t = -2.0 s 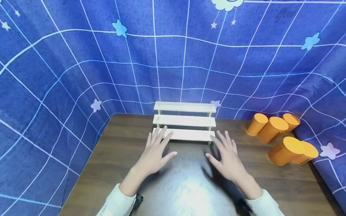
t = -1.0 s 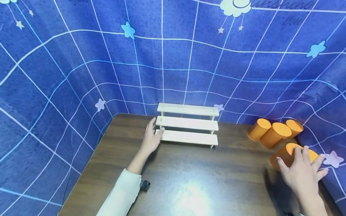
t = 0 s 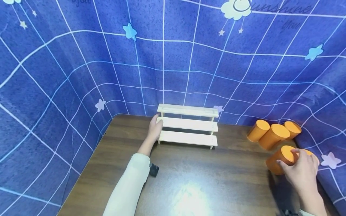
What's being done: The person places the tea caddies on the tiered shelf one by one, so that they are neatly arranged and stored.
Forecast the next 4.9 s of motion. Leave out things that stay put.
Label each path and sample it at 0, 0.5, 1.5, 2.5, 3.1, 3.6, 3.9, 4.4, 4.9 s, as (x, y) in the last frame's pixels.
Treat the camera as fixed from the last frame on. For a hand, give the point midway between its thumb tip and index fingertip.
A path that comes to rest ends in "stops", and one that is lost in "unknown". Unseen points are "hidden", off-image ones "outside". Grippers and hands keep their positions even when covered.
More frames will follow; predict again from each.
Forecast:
large orange tea caddy: (282, 160) (272, 147) (234, 137) (213, 132) (198, 123) (192, 118) (188, 114) (185, 107) (180, 104)
right hand: (283, 157) (275, 143) (238, 129) (213, 123) (198, 115) (191, 111) (188, 106) (184, 101) (179, 98)

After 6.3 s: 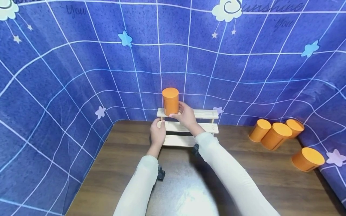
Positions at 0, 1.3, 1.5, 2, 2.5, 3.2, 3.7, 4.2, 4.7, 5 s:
right hand: (169, 108) (170, 110) (172, 110) (178, 113) (195, 120) (229, 118) (245, 121) (252, 126) stops

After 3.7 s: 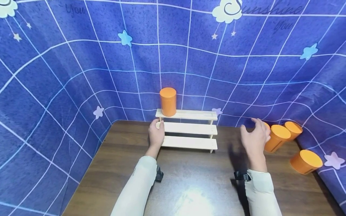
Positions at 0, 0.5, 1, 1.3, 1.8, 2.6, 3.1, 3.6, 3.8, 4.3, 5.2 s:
slim orange tea caddy: (263, 130) (258, 131) (254, 132) (253, 132) (253, 132) (241, 126) (238, 124) (233, 123) (230, 123) (223, 124) (213, 123)
right hand: (244, 122) (250, 128) (252, 129) (252, 129) (252, 131) (239, 124) (235, 122) (230, 121) (227, 121) (219, 122) (208, 121)

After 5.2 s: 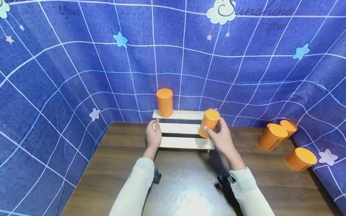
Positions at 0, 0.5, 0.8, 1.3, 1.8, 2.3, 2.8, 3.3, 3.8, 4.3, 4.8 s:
slim orange tea caddy: (209, 123) (203, 121) (200, 119) (196, 117) (194, 116) (190, 111) (189, 111) (185, 108) (184, 106) stops
right hand: (205, 121) (199, 119) (196, 118) (192, 116) (190, 114) (185, 112) (184, 112) (180, 112) stops

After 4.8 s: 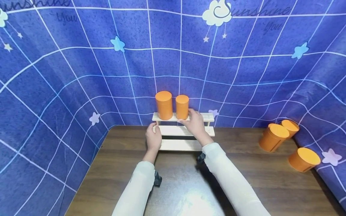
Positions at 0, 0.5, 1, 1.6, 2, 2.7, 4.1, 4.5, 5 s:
right hand: (179, 115) (178, 115) (181, 114) (197, 118) (203, 120) (218, 124) (260, 127) (276, 128) (273, 132)

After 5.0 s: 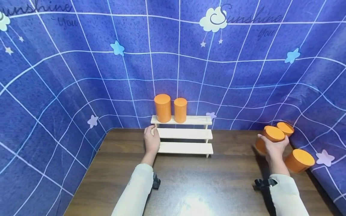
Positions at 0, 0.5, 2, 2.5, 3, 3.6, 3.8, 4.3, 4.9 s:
large orange tea caddy: (270, 139) (268, 139) (243, 130) (236, 126) (227, 123) (216, 122) (213, 120) (207, 117) (202, 113)
right hand: (269, 134) (267, 134) (241, 126) (234, 122) (225, 119) (214, 117) (212, 115) (206, 113) (200, 108)

